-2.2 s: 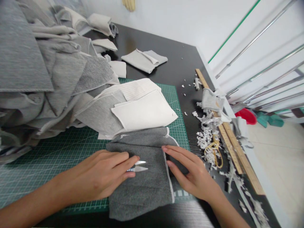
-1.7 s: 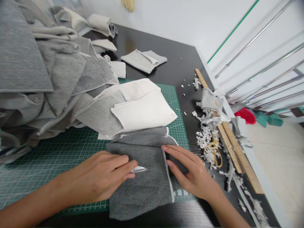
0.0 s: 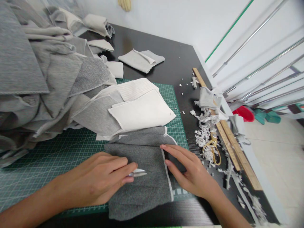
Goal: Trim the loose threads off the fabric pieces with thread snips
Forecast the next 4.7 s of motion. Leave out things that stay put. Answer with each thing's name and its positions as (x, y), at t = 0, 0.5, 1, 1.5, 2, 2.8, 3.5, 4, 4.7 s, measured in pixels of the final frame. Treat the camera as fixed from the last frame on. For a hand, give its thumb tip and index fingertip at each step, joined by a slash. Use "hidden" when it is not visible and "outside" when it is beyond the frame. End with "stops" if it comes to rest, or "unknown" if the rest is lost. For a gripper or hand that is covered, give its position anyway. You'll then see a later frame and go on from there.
blue-handled thread snips: (134, 174) (133, 174) (134, 173) (135, 172) (153, 190) (142, 177) (148, 169) (149, 173) (149, 174)
right hand: (169, 162)/(162, 147) (169, 162)/(162, 147) (169, 161)/(162, 146) (169, 162)/(162, 147) (173, 158)/(166, 145) (174, 159)/(168, 145) (174, 160)/(169, 145) (175, 159)/(170, 144) (175, 159)/(171, 144)

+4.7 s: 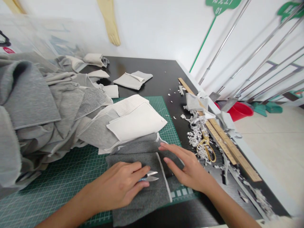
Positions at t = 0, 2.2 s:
blue-handled thread snips: (145, 177) (109, 171)
left hand: (144, 183)/(150, 172) (101, 180)/(106, 175)
right hand: (167, 160)/(160, 146) (141, 80)/(142, 65)

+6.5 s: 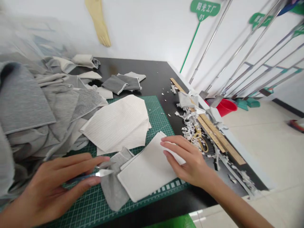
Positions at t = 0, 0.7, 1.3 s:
blue-handled thread snips: (91, 175) (130, 166) (157, 160)
right hand: (170, 151)/(161, 145) (171, 142)/(164, 140) (174, 138)/(168, 136)

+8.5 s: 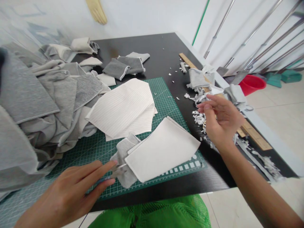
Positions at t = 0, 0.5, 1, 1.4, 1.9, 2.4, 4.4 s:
blue-handled thread snips: hidden (132, 164) (148, 158) (152, 157) (155, 155) (155, 153) (98, 169)
right hand: (205, 105)/(205, 96) (206, 105)/(206, 96) (208, 105)/(206, 95) (210, 105)/(209, 96) (211, 105)/(209, 95) (212, 105)/(210, 95) (205, 107)/(208, 96)

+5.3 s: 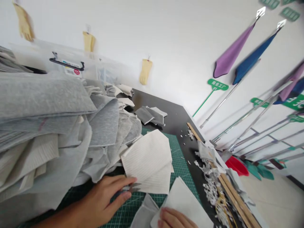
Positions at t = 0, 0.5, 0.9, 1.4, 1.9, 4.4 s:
blue-handled thread snips: (126, 189) (132, 188) (132, 190) (131, 193) (131, 196) (143, 203)
light gray and white fabric piece: (177, 206) (133, 129) (84, 43) (166, 81) (152, 114) (152, 114)
ribbed off-white fabric piece: (150, 160) (150, 160) (150, 160) (150, 160) (150, 160) (170, 225)
left hand: (128, 190)/(136, 177) (131, 197)/(138, 183) (132, 193)/(137, 183) (131, 195)/(138, 187) (129, 201)/(136, 189) (148, 209)/(157, 194)

